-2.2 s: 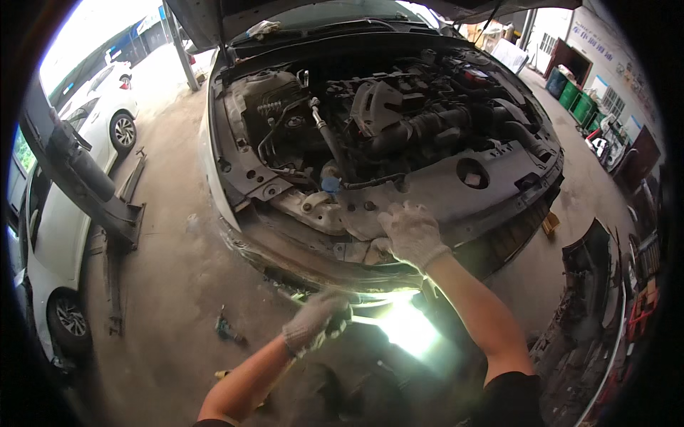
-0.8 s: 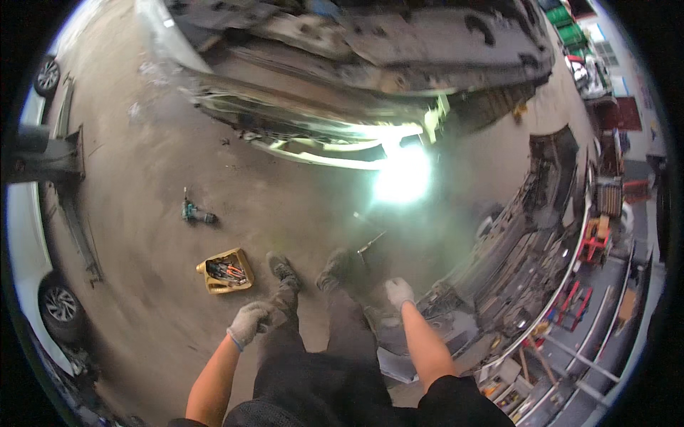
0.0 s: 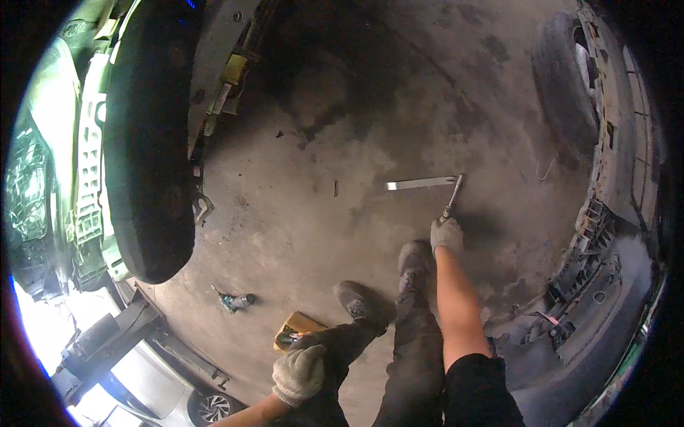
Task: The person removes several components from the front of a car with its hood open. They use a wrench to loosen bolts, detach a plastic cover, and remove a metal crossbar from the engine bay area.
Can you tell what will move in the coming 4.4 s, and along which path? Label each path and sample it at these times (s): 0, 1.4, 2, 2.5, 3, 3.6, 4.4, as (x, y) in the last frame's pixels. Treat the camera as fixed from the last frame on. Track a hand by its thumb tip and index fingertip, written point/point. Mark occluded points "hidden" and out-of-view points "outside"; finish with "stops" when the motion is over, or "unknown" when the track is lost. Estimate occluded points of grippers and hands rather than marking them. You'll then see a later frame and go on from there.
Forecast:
flat metal forked pry tool: (421, 184) (654, 205) hidden hidden hidden hidden hidden

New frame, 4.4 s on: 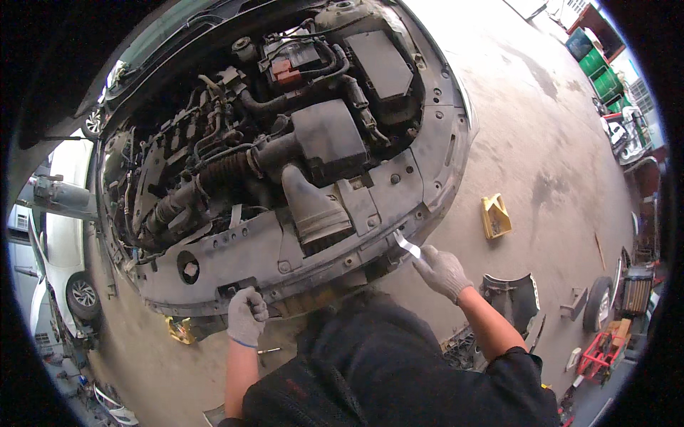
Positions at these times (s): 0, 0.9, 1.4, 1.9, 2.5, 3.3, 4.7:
flat metal forked pry tool: (414, 251) (400, 217) (397, 220) (400, 203) (423, 246) (443, 231) (446, 227)
left hand: (250, 289)/(247, 298) (262, 298)/(265, 293) (262, 298)/(267, 294) (258, 299)/(263, 295) (260, 298)/(261, 292) (352, 265)/(360, 258) (408, 204)/(408, 188)
right hand: (415, 259)/(428, 260) (417, 220)/(422, 216) (412, 222)/(417, 219) (410, 210)/(415, 205) (417, 209)/(419, 223) (436, 210)/(429, 218) (448, 186)/(453, 198)

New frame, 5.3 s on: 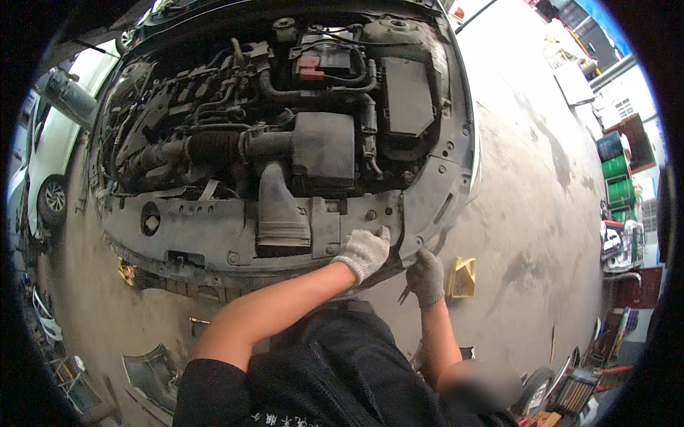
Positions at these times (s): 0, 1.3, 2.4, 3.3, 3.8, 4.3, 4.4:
flat metal forked pry tool: (409, 286) (382, 230) (352, 265) (277, 276) (284, 254) (276, 264) (275, 266)
left hand: (377, 244)/(379, 231) (325, 296)/(331, 291) (299, 278)/(307, 277) (268, 267)/(280, 279) (271, 252)/(281, 265) (260, 257)/(273, 263) (257, 258)/(272, 264)
right hand: (421, 250)/(417, 255) (385, 238)/(384, 227) (374, 268)/(366, 255) (290, 300)/(301, 281) (301, 257)/(309, 238) (302, 274)/(306, 256) (296, 279)/(303, 264)

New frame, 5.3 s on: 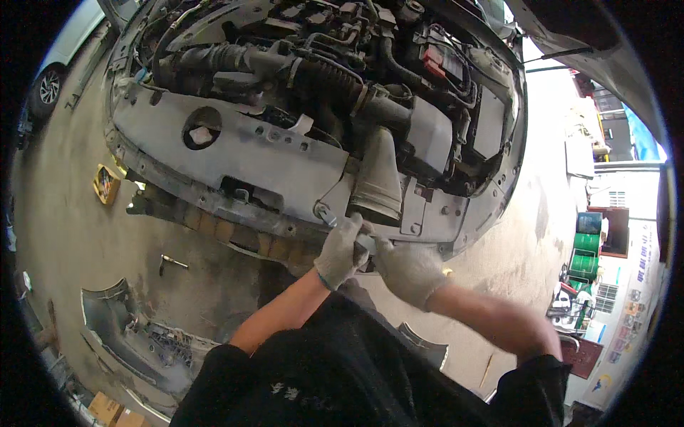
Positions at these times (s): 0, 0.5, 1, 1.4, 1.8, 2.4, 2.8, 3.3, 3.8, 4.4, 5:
flat metal forked pry tool: (361, 238) (381, 248) (373, 230) (365, 237) (363, 249) (340, 237) (377, 278) (434, 271) (448, 255) (441, 267) (443, 282)
left hand: (357, 214)/(368, 228) (377, 233)/(379, 255) (365, 216)/(389, 230) (362, 223)/(382, 240) (363, 236)/(369, 255) (353, 228)/(354, 246) (385, 265)/(374, 287) (437, 263)/(433, 279) (444, 246)/(450, 261) (441, 252)/(443, 265) (448, 270)/(436, 291)
right hand: (380, 259)/(384, 240) (400, 269)/(404, 252) (397, 246)/(403, 234) (392, 260)/(396, 249) (378, 282)/(386, 261) (345, 273)/(351, 266) (384, 313)/(390, 304) (446, 297)/(449, 284) (469, 271)/(463, 263) (456, 289)/(455, 280) (447, 308)/(446, 307)

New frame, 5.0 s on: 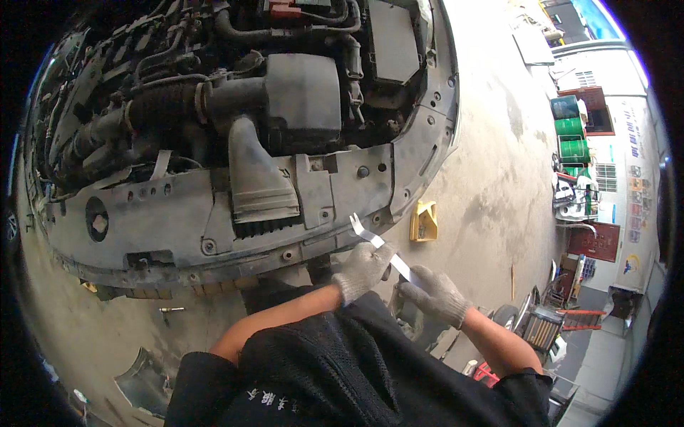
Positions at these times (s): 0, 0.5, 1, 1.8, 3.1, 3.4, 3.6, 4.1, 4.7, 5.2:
flat metal forked pry tool: (391, 257) (374, 165) (362, 158) (359, 157) (341, 143) (347, 133) (336, 128) (335, 136) (359, 148) (358, 146)
left hand: (391, 243)/(386, 271) (353, 219)/(353, 222) (267, 252)/(275, 255) (319, 246)/(323, 247) (314, 259)/(320, 259) (309, 255)/(317, 258) (300, 250)/(310, 254) (306, 247)/(315, 251) (352, 150)/(375, 156) (349, 144)/(360, 147)
right hand: (404, 288)/(407, 282) (403, 185)/(404, 171) (396, 157)/(393, 146) (381, 152)/(393, 151) (374, 133)/(362, 125) (366, 106)/(358, 108) (357, 106)/(350, 105) (356, 110)/(345, 110) (389, 140)/(388, 132) (390, 139)/(375, 127)

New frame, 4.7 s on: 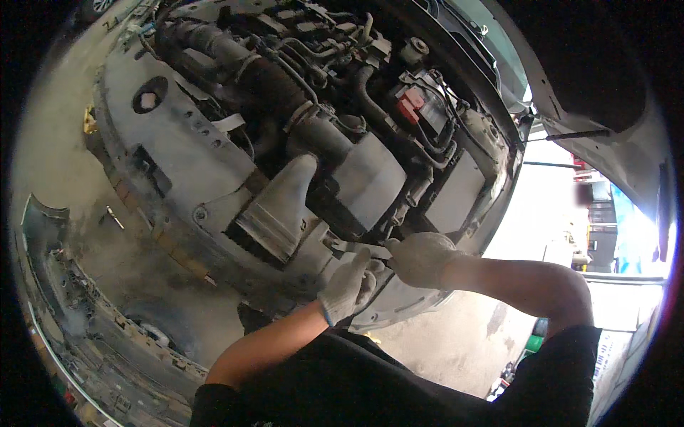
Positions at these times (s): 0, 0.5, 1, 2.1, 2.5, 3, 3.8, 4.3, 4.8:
flat metal forked pry tool: (369, 251) (369, 249) (365, 251) (359, 262) (311, 224) (302, 160) (291, 167) (299, 169) (296, 174)
left hand: (363, 248)/(375, 267) (362, 242)/(369, 251) (354, 236)/(364, 240) (367, 255)/(373, 264) (332, 238)/(335, 252) (174, 177)/(173, 175) (176, 179)/(172, 176) (176, 183)/(172, 178) (178, 178)/(173, 176)
right hand: (397, 262)/(400, 256) (398, 262)/(394, 245) (382, 260)/(395, 263) (378, 282)/(380, 273) (336, 269)/(334, 260) (320, 157)/(333, 155) (312, 168)/(322, 167) (314, 172)/(323, 162) (309, 172)/(324, 176)

